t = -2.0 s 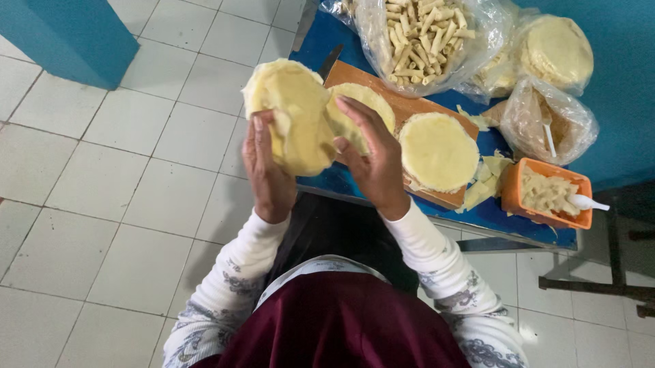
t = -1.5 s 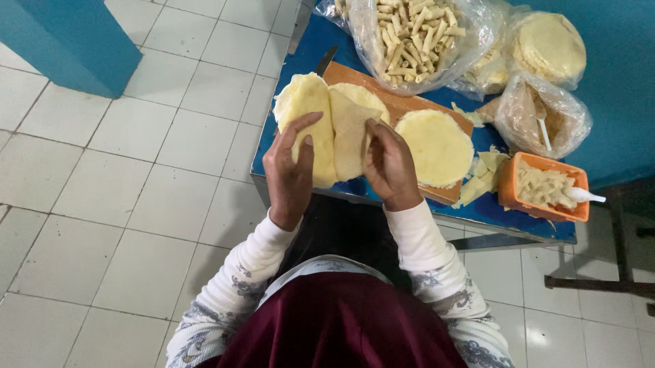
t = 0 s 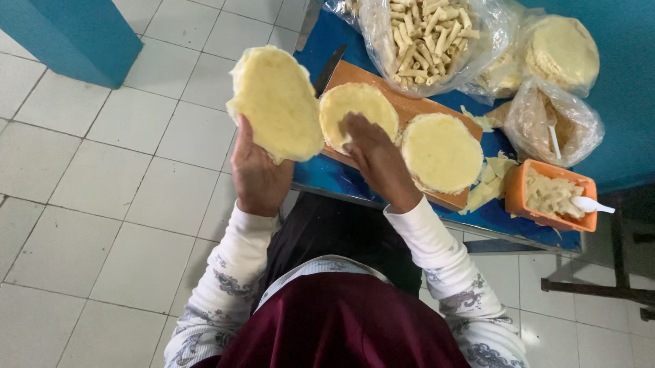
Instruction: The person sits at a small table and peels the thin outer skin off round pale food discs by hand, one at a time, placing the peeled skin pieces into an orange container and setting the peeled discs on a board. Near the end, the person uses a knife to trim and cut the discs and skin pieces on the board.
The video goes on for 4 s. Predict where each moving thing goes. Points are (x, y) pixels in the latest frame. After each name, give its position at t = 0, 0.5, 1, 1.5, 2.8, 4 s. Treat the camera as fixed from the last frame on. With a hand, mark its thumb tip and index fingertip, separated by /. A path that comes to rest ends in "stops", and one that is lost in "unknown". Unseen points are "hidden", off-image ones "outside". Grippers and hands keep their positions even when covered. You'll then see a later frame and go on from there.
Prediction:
stack of thin pale yellow round wrappers: (276, 104) (331, 108) (342, 120) (340, 131) (324, 152) (239, 139)
thin pale round wrapper: (357, 118) (371, 115) stops
thin pale round wrapper: hidden hidden hidden (358, 159) (369, 158) (377, 86)
left hand: (239, 117)/(267, 90) (298, 128)/(331, 102) (344, 141)/(353, 121) (350, 149)/(351, 132) (308, 130)/(305, 131) (188, 123)/(199, 112)
right hand: (348, 140)/(347, 115) (329, 148)/(343, 133) (359, 139)/(353, 142) (367, 141)/(361, 149) (388, 132)/(381, 126) (377, 109)/(370, 93)

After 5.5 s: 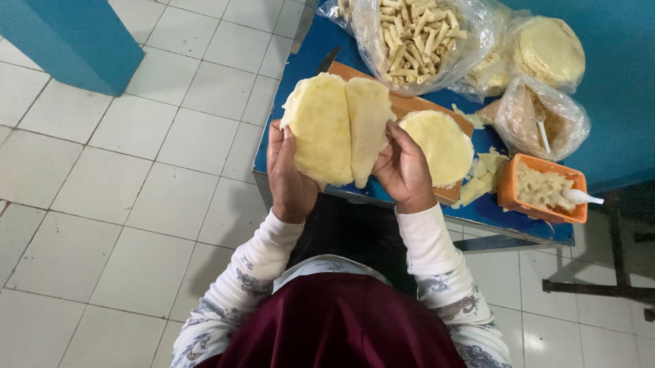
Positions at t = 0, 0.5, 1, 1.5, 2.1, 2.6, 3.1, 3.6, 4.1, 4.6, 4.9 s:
stack of thin pale yellow round wrappers: (319, 130) (269, 126) (310, 143) (345, 167) (301, 156) (243, 135) (283, 122) (346, 114) (361, 122) (361, 125) (358, 137)
thin pale round wrapper: (368, 128) (404, 119) (386, 124) (370, 154) (420, 102) (348, 115) (344, 106) stops
left hand: (288, 129)/(297, 117) (229, 128)/(239, 115) (270, 139)/(281, 132) (350, 154)/(347, 143) (277, 150)/(277, 130) (216, 144)/(215, 123) (247, 133)/(274, 110) (320, 135)/(345, 108) (358, 147)/(349, 117) (363, 156)/(357, 128) (334, 146)/(344, 128)
right hand: (394, 124)/(380, 116) (434, 127)/(427, 110) (432, 109)/(414, 95) (412, 136)/(393, 119) (446, 93)/(438, 88) (352, 144)/(340, 121) (359, 127)/(355, 101) (364, 145)/(362, 135) (378, 138)/(363, 137) (367, 153)/(361, 151) (388, 148)/(377, 143)

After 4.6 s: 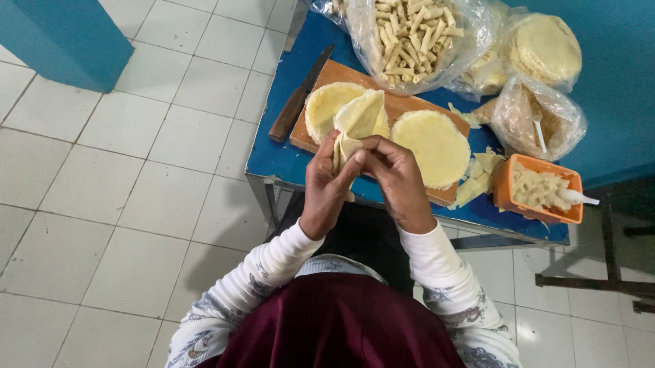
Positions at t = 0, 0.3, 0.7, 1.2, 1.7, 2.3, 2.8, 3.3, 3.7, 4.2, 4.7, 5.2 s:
stack of thin pale yellow round wrappers: (356, 125) (353, 137) (345, 143) (306, 149) (240, 128) (296, 110) (340, 122) (340, 120) (342, 122) (342, 128) (350, 131) (343, 151)
thin pale round wrapper: hidden (361, 158) (366, 150) (363, 153) (350, 101) (351, 111) stops
left hand: (359, 156)/(352, 127) (329, 146)/(339, 128) (330, 147)/(337, 134) (269, 131)/(295, 120) (191, 128)/(212, 103) (243, 114)/(285, 93) (299, 125)/(337, 97) (321, 136)/(335, 100) (324, 138)/(334, 102) (334, 147)/(337, 116) (334, 165)/(341, 121) (323, 151)/(331, 129)
right hand: (363, 153)/(356, 151) (384, 148)/(373, 143) (379, 143)/(366, 126) (398, 151)/(384, 138) (351, 123)/(343, 107) (345, 142)/(346, 116) (346, 140)/(348, 135) (340, 150)/(346, 145) (342, 150)/(347, 146) (361, 146)/(368, 146) (350, 143)/(364, 130) (386, 131)/(383, 135)

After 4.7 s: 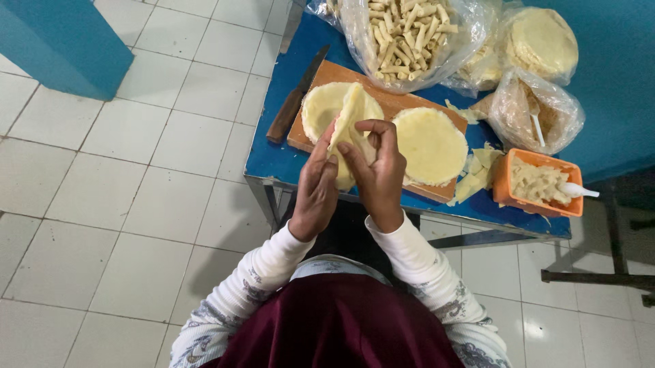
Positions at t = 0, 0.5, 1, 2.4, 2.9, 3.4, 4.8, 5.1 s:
stack of thin pale yellow round wrappers: (347, 131) (340, 150) (324, 147) (315, 127) (356, 123) (357, 134) (358, 144) (359, 147)
thin pale round wrapper: hidden (371, 142) (376, 142) (425, 145) stops
left hand: (332, 165)/(338, 121) (321, 151)/(328, 129) (307, 139)/(309, 114) (269, 127)/(306, 107) (304, 135)/(339, 102) (350, 159)/(348, 115) (343, 160)/(363, 142) (341, 155)/(362, 132)
right hand: (347, 142)/(362, 129) (383, 130)/(380, 134) (404, 143)/(395, 137) (420, 179)/(413, 154) (346, 154)/(351, 149) (363, 153)/(357, 152) (352, 161)/(355, 157) (355, 159)/(358, 158)

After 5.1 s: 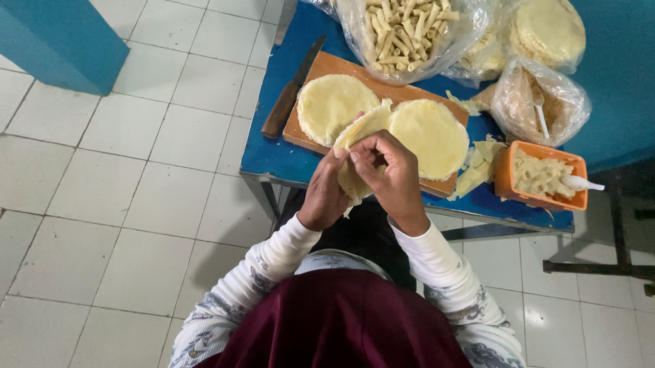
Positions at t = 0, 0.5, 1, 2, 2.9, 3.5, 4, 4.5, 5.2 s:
stack of thin pale yellow round wrappers: (357, 141) (351, 144) (359, 143) (352, 136) (352, 133) (353, 131) (356, 136) (362, 126) (352, 127)
left hand: (339, 150)/(361, 126) (323, 146)/(348, 131) (341, 149)/(358, 137) (340, 129)/(352, 107) (355, 148)/(347, 108) (345, 142)/(350, 108) (346, 142)/(357, 115) (343, 136)/(354, 109) (333, 136)/(342, 115)
right hand: (354, 154)/(356, 152) (386, 151)/(383, 153) (374, 152)/(361, 143) (381, 161)/(372, 152) (383, 165)/(372, 167) (358, 176)/(359, 166) (364, 171)/(362, 167) (360, 170)/(364, 155) (357, 171)/(361, 148)

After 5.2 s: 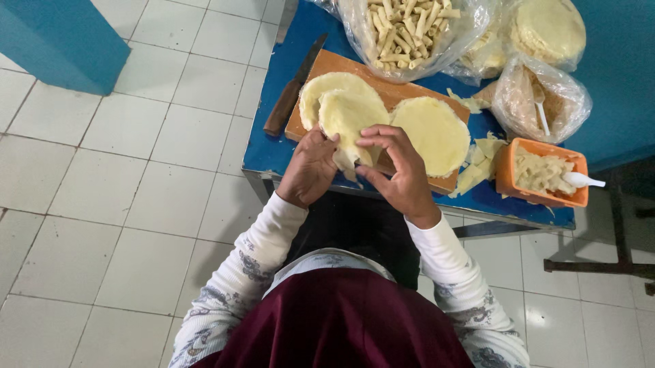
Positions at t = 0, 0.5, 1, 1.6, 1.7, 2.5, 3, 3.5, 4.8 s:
stack of thin pale yellow round wrappers: (353, 125) (353, 119) (354, 120) (347, 123) (339, 121) (340, 100) (326, 140) (304, 143) (267, 132)
thin pale round wrapper: hidden hidden hidden (356, 140) (359, 134) (367, 111) (356, 148) (356, 148) (342, 107)
left hand: (335, 134)/(344, 113) (352, 147)/(350, 107) (355, 150)/(328, 90) (353, 148)/(312, 89) (348, 146)/(314, 89) (344, 102)/(337, 100) (301, 110)/(309, 127) (263, 103)/(283, 111) (244, 131)/(256, 139)
right hand: (359, 169)/(362, 146) (368, 149)/(365, 146) (370, 142)/(369, 145) (371, 133)/(370, 139) (379, 122)/(381, 126) (379, 97)/(375, 95) (382, 138)/(369, 133) (396, 137)/(381, 130) (340, 144)/(333, 120)

